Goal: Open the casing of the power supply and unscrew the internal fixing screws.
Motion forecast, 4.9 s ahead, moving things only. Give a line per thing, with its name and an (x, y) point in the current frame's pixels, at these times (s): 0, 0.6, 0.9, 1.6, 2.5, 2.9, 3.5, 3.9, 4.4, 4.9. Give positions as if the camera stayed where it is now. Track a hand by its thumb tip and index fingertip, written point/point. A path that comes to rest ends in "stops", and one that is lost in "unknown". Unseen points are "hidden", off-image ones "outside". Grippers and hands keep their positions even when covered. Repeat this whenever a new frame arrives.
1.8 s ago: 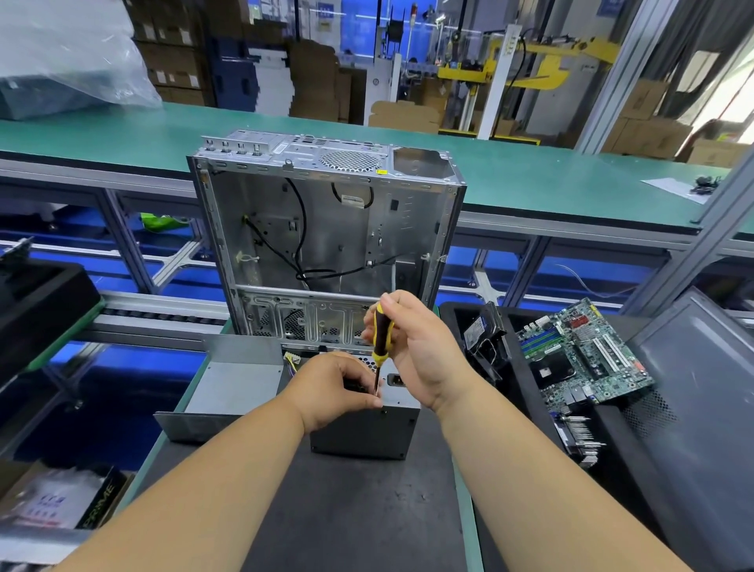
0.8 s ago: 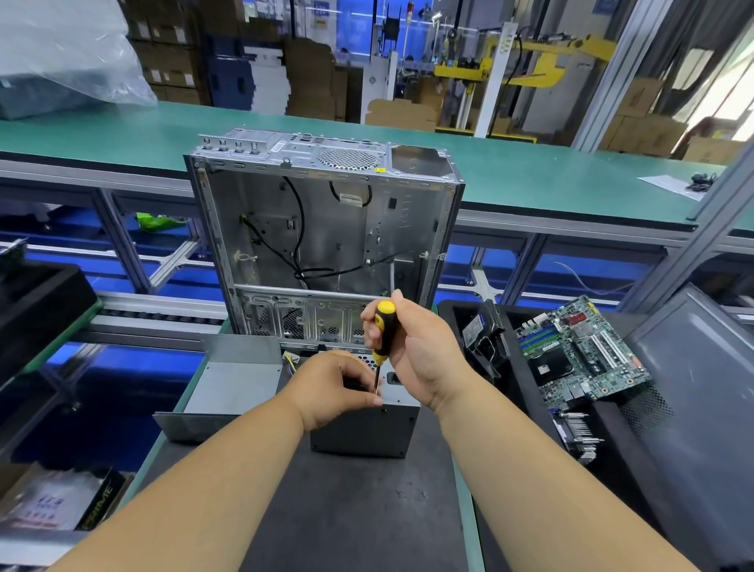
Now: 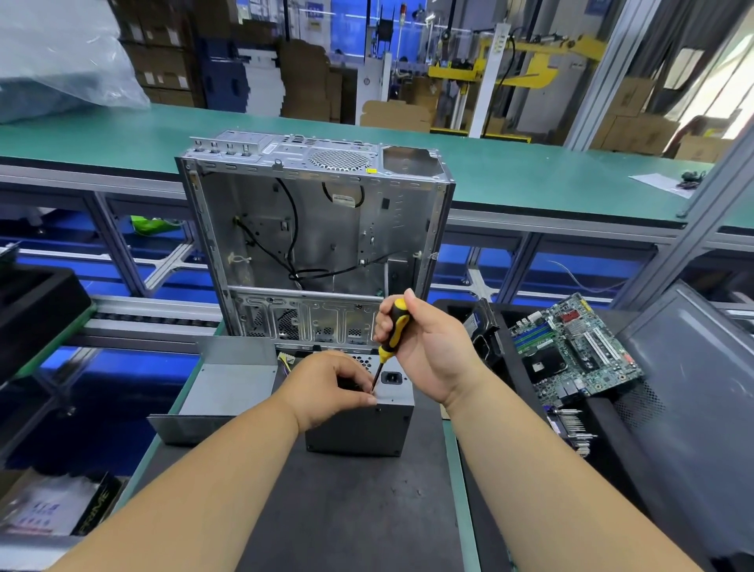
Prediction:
yellow and black screwdriver: (391, 337) (375, 341) (388, 340) (374, 344) (386, 337) (374, 341) (377, 342) (377, 339) (371, 341) (382, 339)
right hand: (403, 291)/(381, 313) (379, 301)/(363, 319) (407, 291)/(378, 322) (383, 293)/(352, 327) (399, 290)/(373, 315) (378, 304)/(367, 317) (377, 303)/(376, 317) (390, 294)/(358, 317) (370, 303)/(368, 318) (388, 293)/(370, 313)

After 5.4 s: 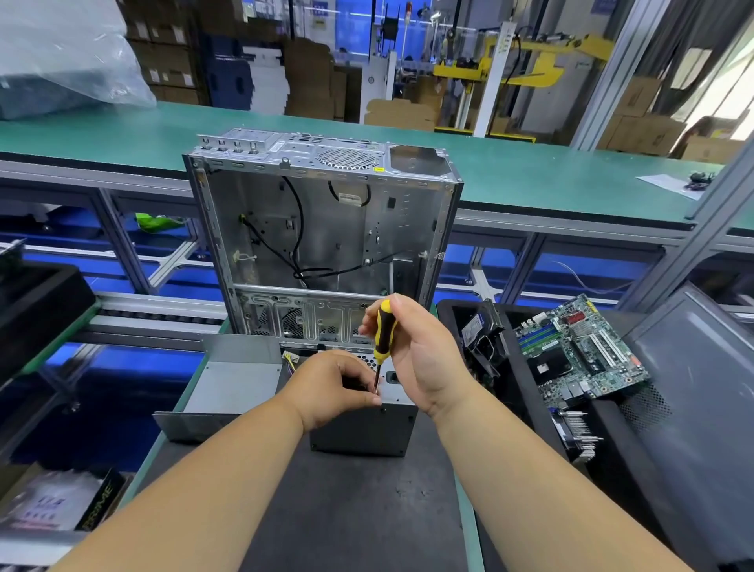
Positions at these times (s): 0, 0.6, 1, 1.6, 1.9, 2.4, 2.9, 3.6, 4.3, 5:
right hand: (390, 301)/(367, 314) (387, 304)/(384, 316) (385, 306)/(382, 319) (403, 292)/(369, 322) (398, 293)/(387, 316) (382, 301)/(381, 322) (403, 291)/(366, 326) (394, 299)/(365, 314) (375, 335)/(390, 316) (380, 323)/(376, 293)

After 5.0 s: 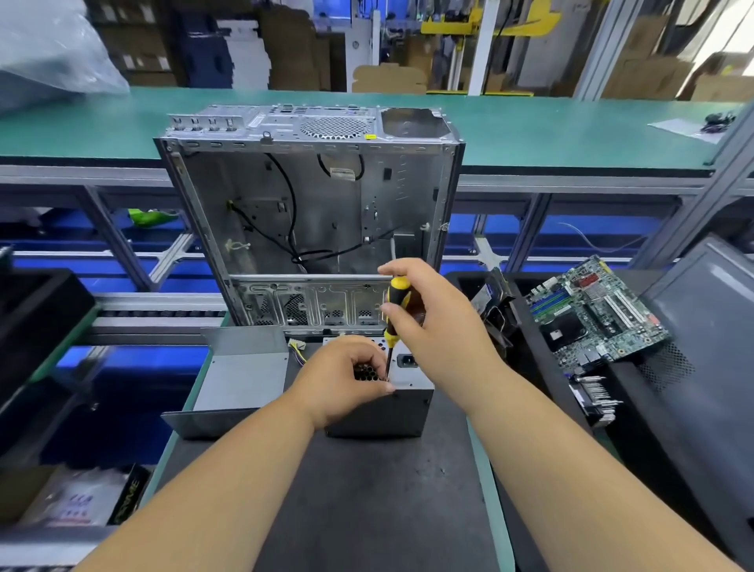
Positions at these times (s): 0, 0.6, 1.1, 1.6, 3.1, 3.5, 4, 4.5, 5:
yellow and black screwdriver: (395, 318) (392, 321) (399, 321) (426, 312) (617, 339) (474, 318) (374, 301) (355, 301) (345, 296)
left hand: (393, 386)/(382, 381) (393, 389)/(385, 383) (391, 387)/(383, 381) (386, 368)/(383, 366) (466, 364)/(483, 353) (340, 357)/(340, 342) (335, 351)/(326, 330) (337, 354)/(332, 337) (337, 352)/(332, 336)
right hand: (385, 305)/(378, 273) (378, 312)/(376, 270) (400, 315)/(386, 281) (426, 304)/(432, 277) (642, 316)/(636, 330) (489, 296)/(489, 317) (374, 285)/(377, 299) (352, 287)/(356, 304) (340, 282)/(349, 298)

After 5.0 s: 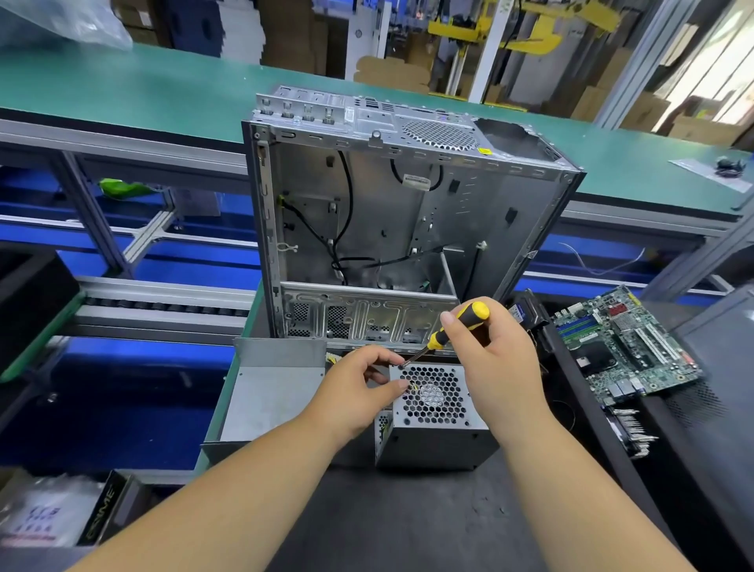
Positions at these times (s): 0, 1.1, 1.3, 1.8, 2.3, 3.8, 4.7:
yellow and black screwdriver: (450, 329) (429, 317) (426, 316) stops
left hand: (408, 382)/(405, 364) (408, 377)/(402, 363) (420, 367)/(399, 363) (409, 360)/(402, 364) stops
right hand: (448, 314)/(451, 331) (420, 312)/(432, 275) (416, 301)/(416, 283) (434, 278)/(432, 284) (442, 273)/(428, 284) (435, 268)/(410, 282) (443, 262)/(415, 282)

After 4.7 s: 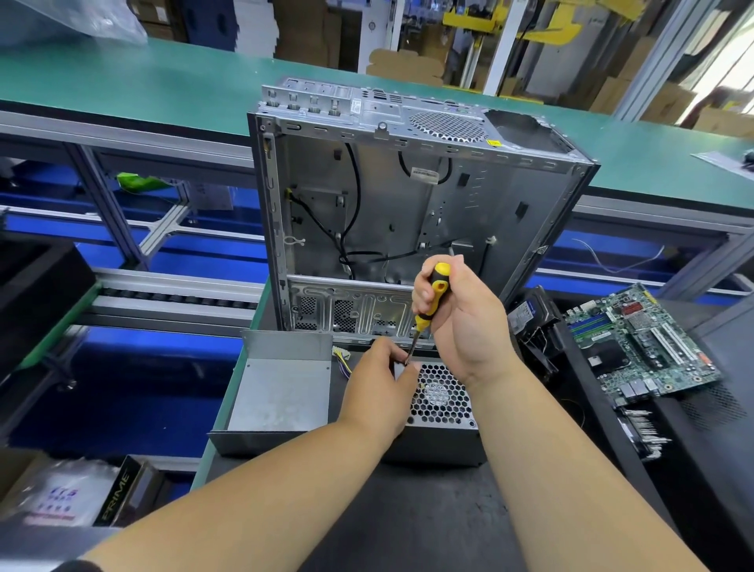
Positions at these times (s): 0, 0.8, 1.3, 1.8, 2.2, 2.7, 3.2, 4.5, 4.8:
right hand: (449, 256)/(421, 277) (443, 268)/(426, 280) (441, 269)/(431, 286) (442, 255)/(412, 280) (431, 263)/(426, 280) (451, 254)/(413, 279) (446, 261)/(431, 279) stops

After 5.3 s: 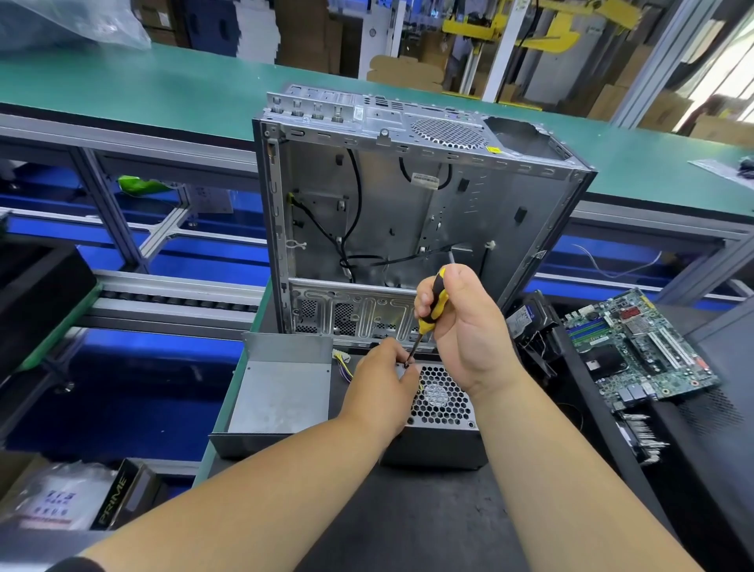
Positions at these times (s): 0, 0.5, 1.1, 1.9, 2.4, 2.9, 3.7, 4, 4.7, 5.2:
yellow and black screwdriver: (432, 310) (432, 310) (429, 311) (436, 307) (424, 303) (432, 309) (453, 314) (452, 312) (458, 311) (446, 307)
right hand: (444, 270)/(436, 286) (462, 259)/(418, 282) (453, 264)/(405, 285) (465, 253)/(418, 291) (443, 251)/(421, 273) (447, 261)/(428, 284) (446, 278)/(437, 301) (434, 295)/(445, 295) (440, 304)/(454, 260) (448, 310)/(455, 255)

